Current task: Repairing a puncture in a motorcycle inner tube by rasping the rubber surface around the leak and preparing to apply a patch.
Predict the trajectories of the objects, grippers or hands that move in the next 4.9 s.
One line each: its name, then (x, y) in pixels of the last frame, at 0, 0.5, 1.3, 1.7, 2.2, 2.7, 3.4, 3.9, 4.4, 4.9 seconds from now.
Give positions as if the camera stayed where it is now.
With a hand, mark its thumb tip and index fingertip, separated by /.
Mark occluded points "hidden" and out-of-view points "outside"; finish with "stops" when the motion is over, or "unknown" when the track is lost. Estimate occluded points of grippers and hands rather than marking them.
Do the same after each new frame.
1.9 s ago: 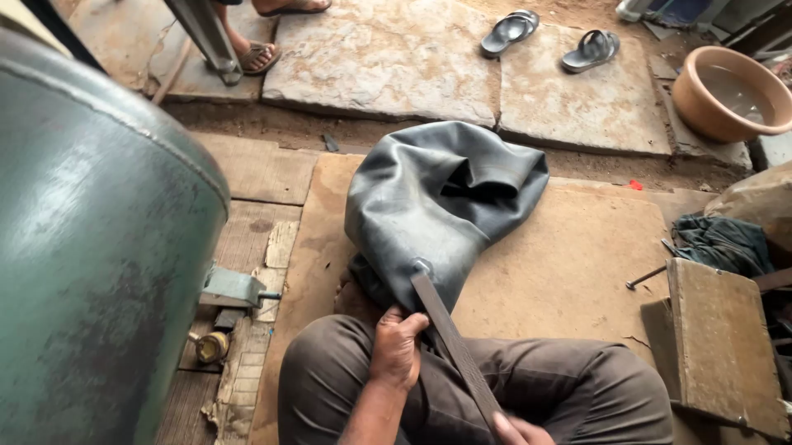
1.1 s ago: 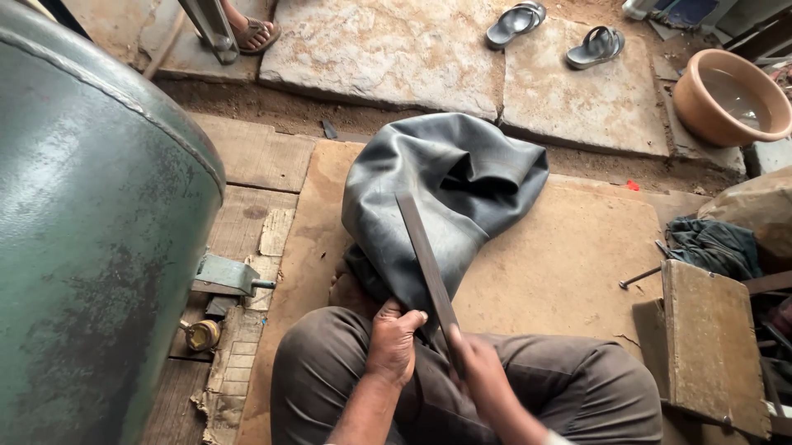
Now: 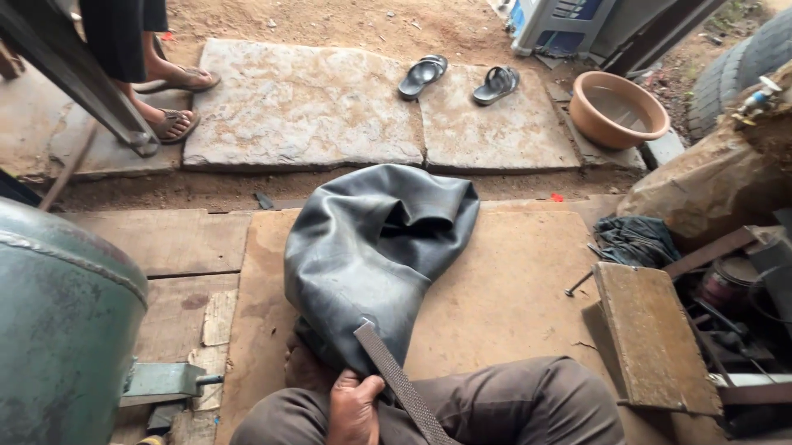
metal rasp file: (405, 391) (403, 356) (427, 403) (390, 317) (387, 312) (405, 366) (392, 329) (430, 387) (426, 384) (411, 306)
left hand: (380, 378)/(379, 359) (384, 382)/(380, 357) (385, 382)/(385, 354) (386, 382)/(386, 362) (389, 385)/(392, 368) (390, 387)/(395, 372) (389, 385)/(392, 377) (392, 385)/(394, 372) (389, 384)/(390, 372) (387, 385)/(390, 367)
right hand: (437, 421)/(434, 430) (436, 398)/(431, 402) outside (422, 376)/(424, 407) (414, 365)/(411, 394) (439, 422)/outside (420, 382)/(417, 413) (464, 440)/outside outside (438, 366)/(438, 398)

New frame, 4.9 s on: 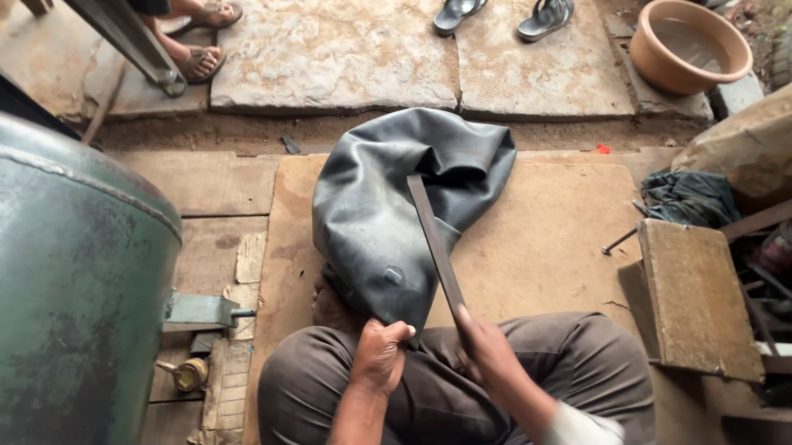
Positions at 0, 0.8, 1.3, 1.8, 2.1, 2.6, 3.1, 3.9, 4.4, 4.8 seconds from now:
metal rasp file: (441, 255) (447, 336) (436, 257) (418, 248) (451, 330) (442, 278) (415, 254) (427, 297) (418, 243) (430, 319)
right hand: (464, 315)/(461, 345) (487, 394)/(480, 408) (463, 321)/(461, 349) (441, 300)/(437, 331) (485, 386)/(481, 409) (470, 333)/(469, 362) (439, 306)/(440, 335) (462, 349)/(465, 373) (445, 302)/(445, 326) (465, 392)/(460, 383)

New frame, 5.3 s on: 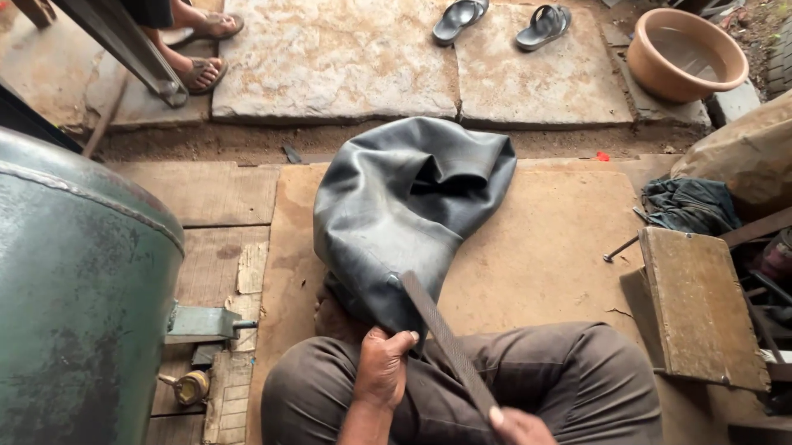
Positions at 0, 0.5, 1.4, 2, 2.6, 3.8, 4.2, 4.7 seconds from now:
metal rasp file: (453, 349) (440, 288) (445, 339) (453, 352) (450, 350) (447, 344) (420, 253) (421, 296)
right hand: (493, 406)/(486, 413) (471, 343)/(471, 367) (480, 393)/(474, 409) (489, 406)/(480, 412) (483, 402)/(475, 415) (491, 395)/(492, 417) (450, 311)/(448, 337) (455, 344)/(459, 368)

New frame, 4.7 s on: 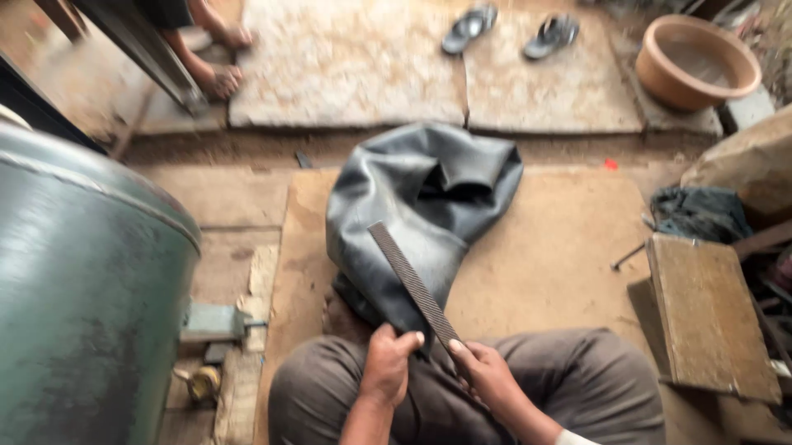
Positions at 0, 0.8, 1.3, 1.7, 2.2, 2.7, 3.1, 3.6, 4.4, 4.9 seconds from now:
metal rasp file: (422, 297) (471, 315) (471, 315) (471, 315) (463, 301) (473, 269) (451, 320) (426, 308) (408, 254) (421, 303)
black rubber inner tube: (410, 214) (421, 225) (423, 215) (424, 221) (418, 211) (426, 215) (417, 211) (410, 205) stops
left hand: (420, 336)/(424, 320) (415, 341)/(417, 329) (418, 331)/(419, 319) (416, 331)/(413, 326) (418, 328)/(416, 309) (427, 332)/(425, 308) (424, 328)/(422, 302) (421, 324)/(421, 304) (416, 326)/(414, 302) (414, 326)/(414, 302)
right hand: (454, 344)/(458, 368) (540, 340)/(532, 334) unknown

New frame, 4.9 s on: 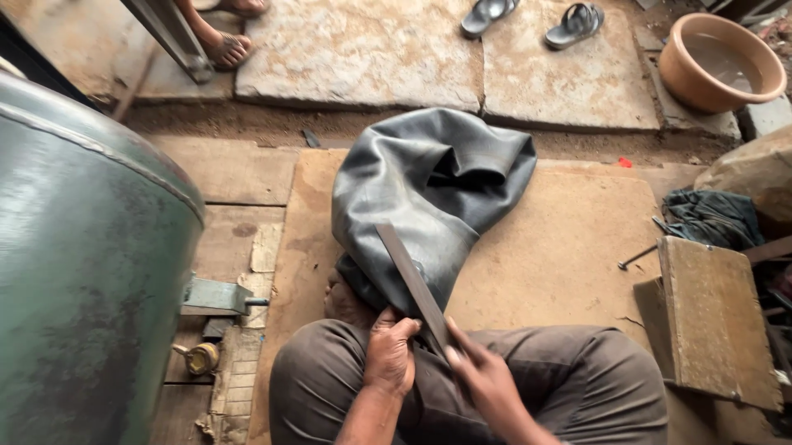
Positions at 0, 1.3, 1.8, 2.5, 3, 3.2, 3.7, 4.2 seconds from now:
metal rasp file: (423, 297) (427, 296) (456, 340) (450, 337) (452, 332) (437, 317) (459, 335) (445, 291)
left hand: (416, 321)/(417, 296) (422, 323)/(425, 303) (421, 317)/(422, 297) (427, 325)/(431, 310) (429, 325)/(429, 306) (426, 325)/(430, 306) (422, 324)/(423, 301) (419, 325)/(420, 304)
right hand: (452, 354)/(451, 324) (457, 355)/(458, 326) (493, 401)/(487, 373) (484, 387)/(485, 360) (490, 386)/(491, 358) (466, 377)/(466, 347) (500, 399)/(497, 368) (474, 345)/(474, 318)

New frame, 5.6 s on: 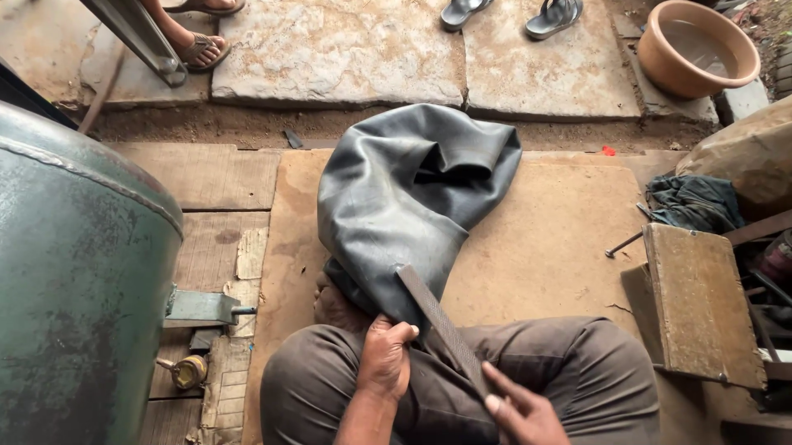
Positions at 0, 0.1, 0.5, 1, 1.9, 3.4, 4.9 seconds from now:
metal rasp file: (452, 337) (443, 328) (438, 241) (443, 258) (444, 252) (439, 267) (442, 278)
black rubber inner tube: (405, 199) (406, 200) (406, 196) (411, 182) (417, 169) (426, 200) (414, 200)
left hand: (415, 328)/(417, 307) (417, 330)/(421, 306) (409, 325)/(410, 303) (384, 286)/(401, 280) (388, 276)/(402, 268) (416, 279)/(403, 265) (407, 306)/(401, 287)
right hand: (485, 393)/(483, 365) (476, 388)/(472, 358) (460, 291)/(460, 266) (471, 303)/(467, 282) (471, 293)/(467, 276) (462, 309)/(458, 285) (470, 325)/(467, 297)

